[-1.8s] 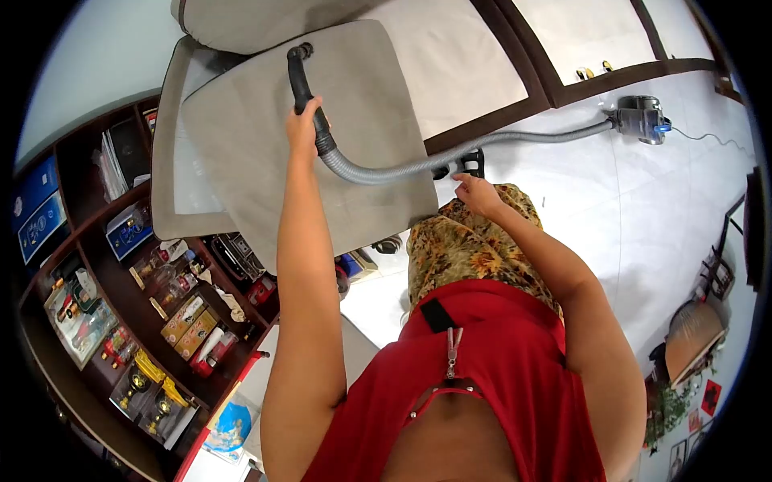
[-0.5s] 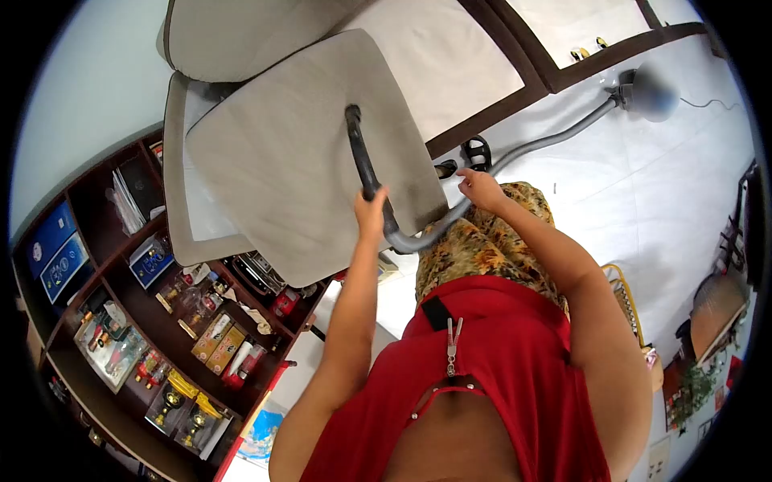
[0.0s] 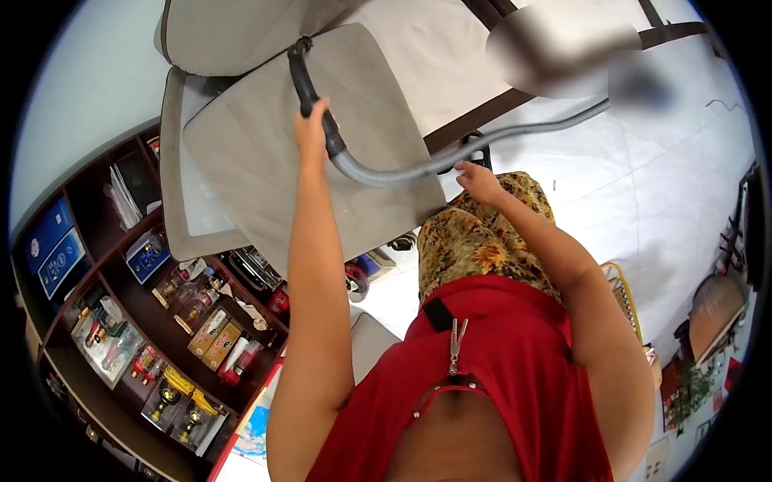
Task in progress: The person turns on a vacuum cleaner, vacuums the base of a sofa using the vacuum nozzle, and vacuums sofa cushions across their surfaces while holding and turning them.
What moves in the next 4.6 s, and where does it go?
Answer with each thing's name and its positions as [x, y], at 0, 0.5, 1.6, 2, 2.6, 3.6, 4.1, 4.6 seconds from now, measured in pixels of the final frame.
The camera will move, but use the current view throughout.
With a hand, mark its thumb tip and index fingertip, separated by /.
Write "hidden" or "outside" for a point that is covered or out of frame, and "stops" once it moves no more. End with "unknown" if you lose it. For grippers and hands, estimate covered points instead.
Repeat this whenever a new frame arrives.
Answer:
black vacuum wand with grey hose: [308, 96] [382, 169] [374, 171] [341, 71] [381, 163] [395, 154] [382, 68] [402, 140]
left hand: [328, 101]/[325, 107] [403, 188]/[395, 193] [391, 180]/[386, 183] [358, 66]/[352, 75] [399, 172]/[393, 177] [413, 166]/[405, 171] [399, 68]/[389, 77] [418, 145]/[410, 149]
right hand: [459, 178]/[456, 167] [468, 180]/[467, 170] [471, 176]/[467, 166] [470, 170]/[469, 162] [474, 172]/[471, 161] [488, 166]/[485, 157] [477, 172]/[474, 163] [493, 157]/[490, 147]

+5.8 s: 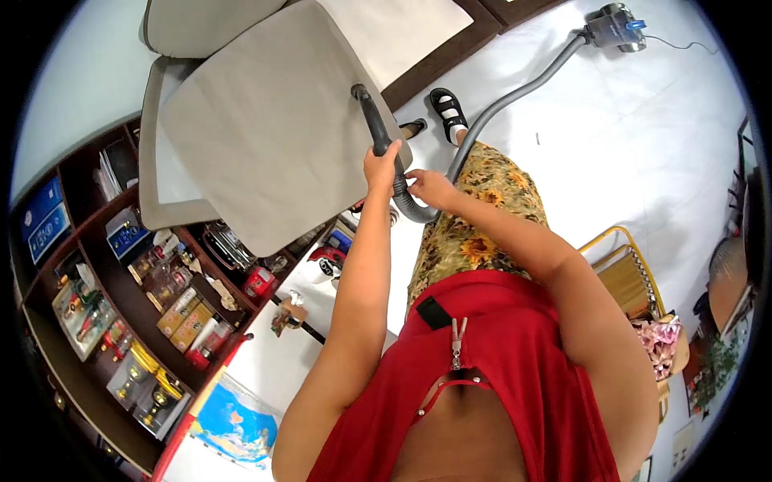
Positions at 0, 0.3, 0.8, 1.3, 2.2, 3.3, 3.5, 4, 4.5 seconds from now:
black vacuum wand with grey hose: [379, 135] [392, 166] [397, 175] [361, 108] [424, 204] [442, 232] [401, 228] [388, 229] [315, 238]
left hand: [397, 142]/[391, 148] [412, 174]/[406, 180] [417, 174]/[411, 183] [371, 93]/[368, 103] [445, 207]/[435, 207] [449, 219]/[443, 220] [418, 225]/[409, 227] [403, 229]/[398, 231] [348, 258]/[346, 250]
right hand: [410, 190]/[407, 180] [418, 232]/[423, 211] [436, 231]/[434, 215] [388, 161]/[401, 147] [454, 265]/[468, 253] [472, 279]/[480, 256] [446, 287]/[455, 266] [431, 283]/[437, 260] [367, 279]/[368, 250]

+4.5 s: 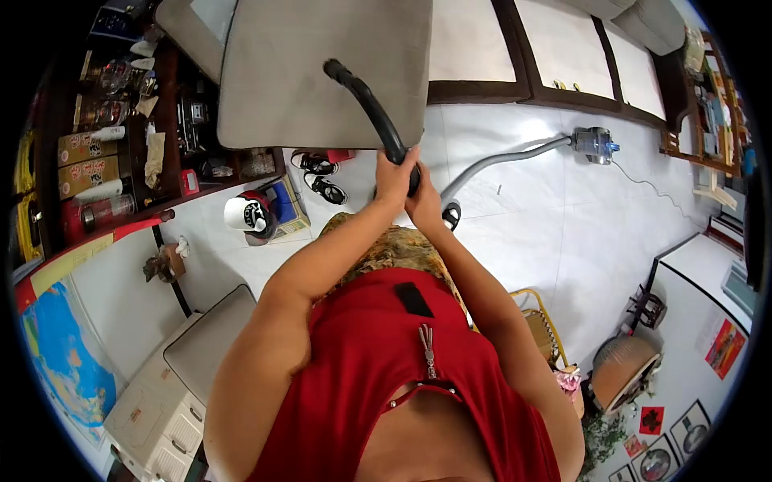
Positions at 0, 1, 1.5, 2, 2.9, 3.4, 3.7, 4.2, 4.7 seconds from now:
black vacuum wand with grey hose: [379, 118] [321, 110] [372, 164] [303, 121] [297, 142] [299, 157] [276, 155] [322, 173] [285, 174]
left hand: [416, 147]/[399, 147] [343, 111]/[336, 117] [393, 167]/[385, 169] [311, 108]/[313, 118] [303, 131]/[304, 137] [308, 148]/[306, 149] [275, 141]/[275, 139] [331, 163]/[329, 165] [281, 163]/[287, 166]
right hand: [395, 189]/[417, 160] [343, 171]/[364, 138] [396, 218]/[408, 196] [329, 170]/[347, 145] [333, 191]/[345, 161] [345, 205]/[354, 175] [322, 186]/[326, 156] [366, 215]/[372, 188] [337, 202]/[334, 175]

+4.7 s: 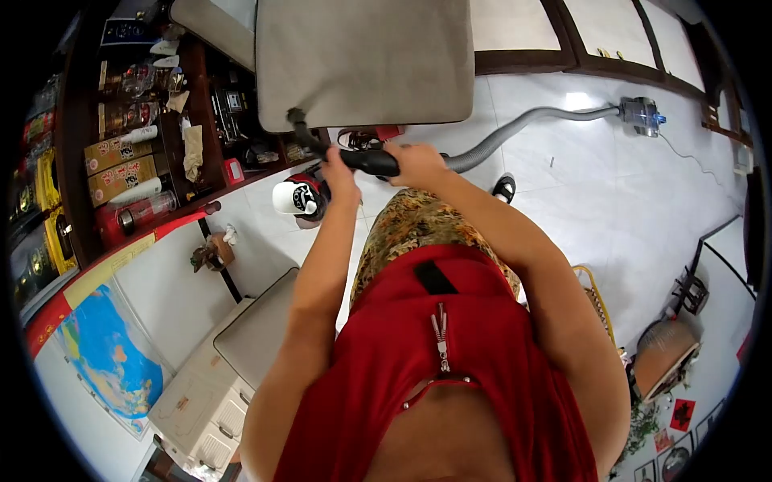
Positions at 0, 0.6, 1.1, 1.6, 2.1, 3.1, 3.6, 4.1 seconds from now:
black vacuum wand with grey hose: [335, 154] [369, 174] [390, 173] [448, 164] [432, 152] [344, 17] [361, 34] [368, 18]
grey sofa seat cushion: [364, 58] [364, 58] [364, 58] [364, 58] [364, 58] [364, 58] [362, 27] [363, 30]
left hand: [331, 144]/[337, 147] [366, 163]/[370, 168] [389, 159]/[395, 167] [450, 147]/[449, 157] [427, 138]/[431, 149] [277, 106]/[283, 111] [257, 78]/[257, 91] [255, 76]/[259, 87]
right hand: [394, 180]/[389, 152] [421, 205]/[423, 180] [443, 199]/[442, 175] [479, 206]/[488, 189] [463, 194]/[473, 173] [378, 65]/[389, 31] [390, 75]/[403, 49] [396, 66]/[410, 40]

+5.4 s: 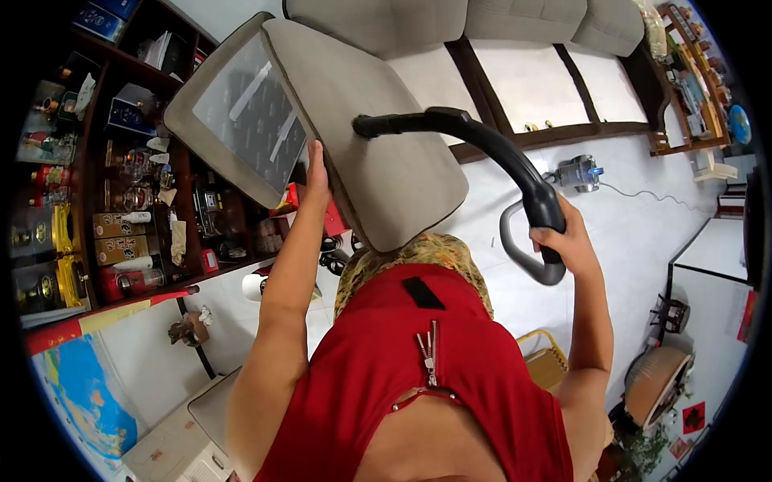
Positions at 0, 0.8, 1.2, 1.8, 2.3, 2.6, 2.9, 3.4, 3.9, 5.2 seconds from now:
black vacuum wand with grey hose: [482, 136] outside [475, 6] outside outside [555, 24] [597, 57] [581, 45] [616, 101] [645, 140]
grey sofa seat cushion: [368, 135] [399, 78] [403, 76] [422, 76] [438, 77] [430, 65] [433, 65] [439, 65] [443, 66] [459, 66]
left hand: [316, 141]/[321, 139] [433, 105]/[380, 78] [446, 124]/[395, 84] unknown
right hand: [535, 234]/[531, 202] [483, 56]/[491, 12] [542, 101]/[550, 44] outside [568, 45]/[562, 4] [606, 113]/[604, 61] [644, 156]/[644, 104] [618, 130]/[619, 83] [653, 201]/[654, 148] [681, 240]/[681, 194]

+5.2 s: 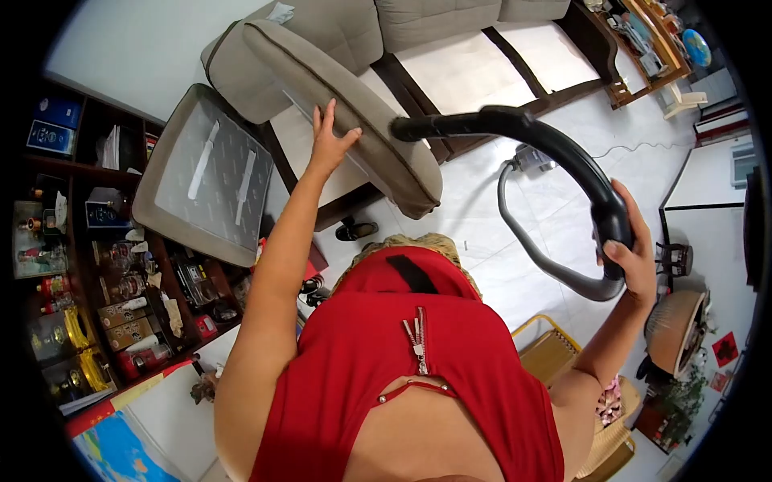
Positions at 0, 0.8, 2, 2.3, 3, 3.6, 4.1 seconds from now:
black vacuum wand with grey hose: [543, 137] [479, 161] [523, 156] [577, 211] [578, 178] [553, 90] [598, 118]
grey sofa seat cushion: [346, 114] [360, 115] [369, 109] [373, 105] [386, 104] [379, 103] [381, 86]
left hand: [356, 129]/[334, 100] [332, 86]/[352, 71] [346, 75]/[362, 60] [358, 78]/[368, 54] [361, 83]/[374, 54] [353, 89]/[364, 59] [370, 86]/[400, 55]
right hand: [607, 249]/[609, 184] [543, 268]/[550, 195] [573, 272]/[590, 203] [611, 337]/[640, 278] [617, 284]/[632, 225] [596, 173]/[596, 127] [648, 207]/[653, 176]

